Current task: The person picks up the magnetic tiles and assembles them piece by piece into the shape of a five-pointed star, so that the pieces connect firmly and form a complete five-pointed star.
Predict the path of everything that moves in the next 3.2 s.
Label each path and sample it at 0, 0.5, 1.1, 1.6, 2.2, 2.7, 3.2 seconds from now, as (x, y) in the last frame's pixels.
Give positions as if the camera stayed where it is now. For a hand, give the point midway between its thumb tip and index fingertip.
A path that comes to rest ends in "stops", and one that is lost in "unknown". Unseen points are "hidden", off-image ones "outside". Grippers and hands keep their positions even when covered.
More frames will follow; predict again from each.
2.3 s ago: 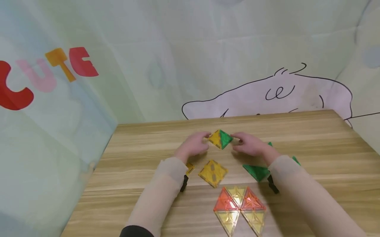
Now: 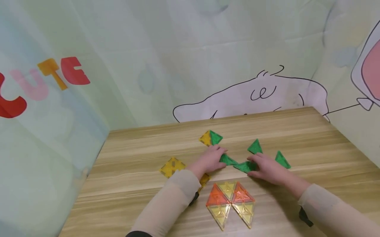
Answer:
green triangle tile: (227, 160) (227, 162) (231, 165) (237, 167) stops
green triangle tile: (255, 147) (255, 147) (255, 147) (259, 150) (261, 154) (259, 153) (257, 154)
green triangle tile: (282, 160) (282, 160) (282, 160) (280, 161) (272, 152) (270, 150) (265, 148)
left hand: (219, 156) (220, 157) (229, 149) (250, 151) (250, 153) (247, 152) (227, 154)
right hand: (239, 166) (236, 161) (251, 152) (266, 157) (258, 150) (256, 149) (246, 158)

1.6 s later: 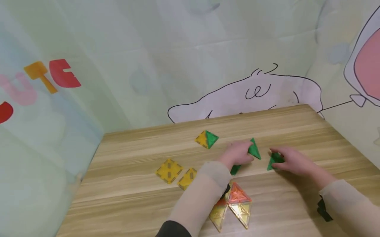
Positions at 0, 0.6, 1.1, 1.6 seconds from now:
green triangle tile: (275, 161) (266, 152) (265, 150) (259, 148)
left hand: (245, 150) (246, 153) (242, 152) (222, 155)
right hand: (262, 156) (253, 149) (251, 148) (242, 158)

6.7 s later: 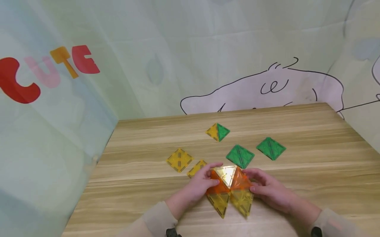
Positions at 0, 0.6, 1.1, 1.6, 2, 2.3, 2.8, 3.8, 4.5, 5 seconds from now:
left hand: (214, 171) (217, 177) (218, 177) (219, 178) (219, 179) (220, 179) (221, 183) (222, 189) (221, 188) (219, 187)
right hand: (237, 180) (230, 184) (228, 186) (230, 186) (231, 186) (231, 188) (230, 189) (230, 188) (227, 186) (224, 186)

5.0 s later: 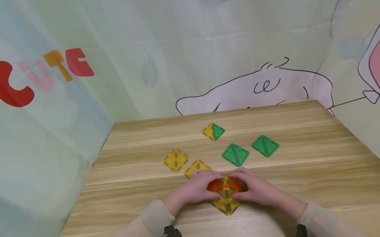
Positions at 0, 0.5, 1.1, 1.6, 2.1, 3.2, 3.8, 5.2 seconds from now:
yellow two-tile square: (197, 167) (197, 167) (197, 167) (197, 174) (200, 172) (206, 165) (216, 159) (225, 169)
left hand: (216, 185) (219, 186) (201, 175) (188, 173) (190, 170) (195, 163) (204, 156) (214, 160)
right hand: (221, 184) (224, 186) (220, 169) (206, 166) (201, 168) (203, 156) (212, 152) (221, 163)

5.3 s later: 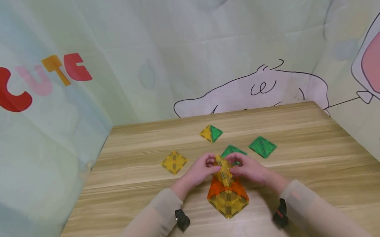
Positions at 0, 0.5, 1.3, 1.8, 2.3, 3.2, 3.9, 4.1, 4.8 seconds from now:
green triangle tile: (228, 152) (228, 152) (228, 152) (229, 155) (224, 153) (221, 149) (216, 150) (211, 157) (201, 174)
green triangle tile: (237, 150) (237, 150) (237, 150) (238, 155) (234, 154) (231, 149) (226, 148) (221, 155) (209, 169)
left hand: (212, 161) (214, 160) (217, 160) (214, 154) (213, 154) (214, 149) (207, 143) (201, 150) (190, 167)
right hand: (219, 164) (221, 164) (224, 165) (232, 156) (229, 154) (225, 143) (221, 143) (215, 148) (200, 161)

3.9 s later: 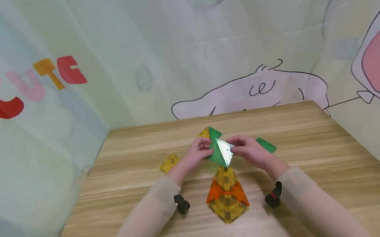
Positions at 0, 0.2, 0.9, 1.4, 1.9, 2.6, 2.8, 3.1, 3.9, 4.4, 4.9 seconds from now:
green triangle tile: (216, 154) (210, 161) (200, 179) (202, 186) (206, 192) (207, 192) (208, 192) (211, 195) (212, 198) (209, 192) (200, 181)
green triangle tile: (226, 151) (220, 159) (208, 173) (210, 182) (209, 185) (211, 186) (213, 187) (217, 189) (219, 190) (215, 185) (207, 177)
orange and yellow five-tile assembly: (227, 201) (227, 201) (227, 201) (227, 201) (233, 203) (233, 203) (234, 203) (234, 203) (235, 203) (230, 200) (217, 198)
left hand: (206, 146) (199, 153) (188, 170) (189, 180) (192, 184) (191, 185) (192, 185) (195, 189) (195, 187) (193, 179) (188, 167)
right hand: (221, 145) (214, 151) (199, 164) (197, 171) (197, 173) (193, 179) (194, 179) (197, 182) (207, 170) (218, 167) (217, 170)

